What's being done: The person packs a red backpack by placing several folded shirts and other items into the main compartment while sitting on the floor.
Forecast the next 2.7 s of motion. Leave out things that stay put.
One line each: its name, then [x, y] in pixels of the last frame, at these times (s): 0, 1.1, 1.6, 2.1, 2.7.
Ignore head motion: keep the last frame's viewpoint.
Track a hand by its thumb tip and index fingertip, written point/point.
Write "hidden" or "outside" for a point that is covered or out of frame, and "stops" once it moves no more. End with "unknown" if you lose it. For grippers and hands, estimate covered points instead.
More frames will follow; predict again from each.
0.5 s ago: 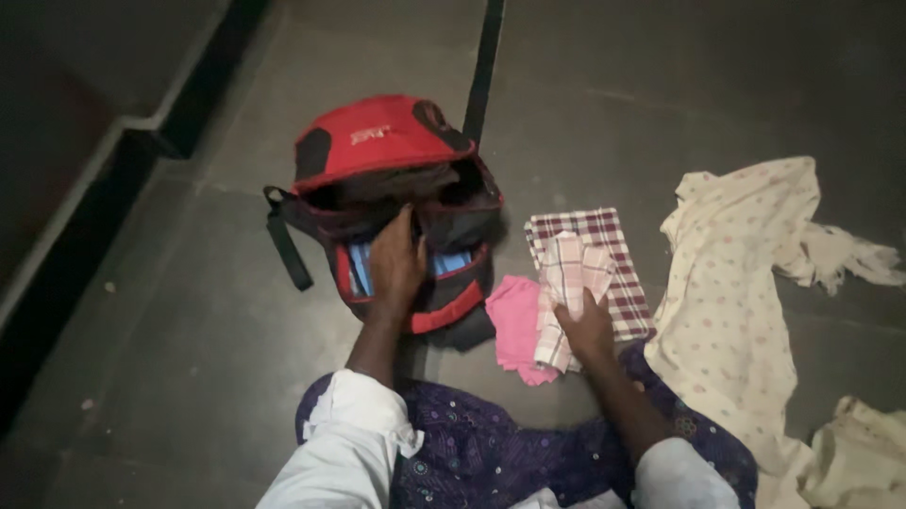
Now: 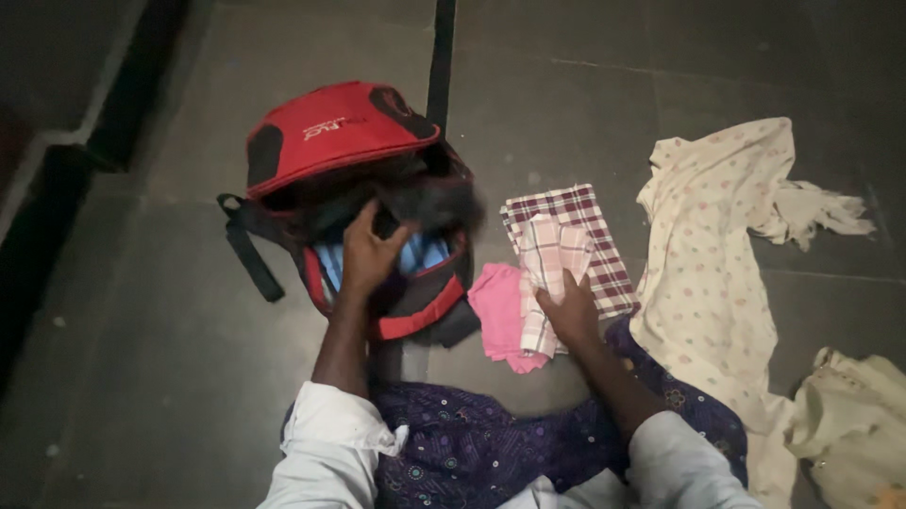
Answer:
left hand: [409, 231]/[385, 208] [414, 189]/[374, 185] [405, 190]/[368, 188] [390, 181]/[381, 175] [404, 212]/[392, 182]

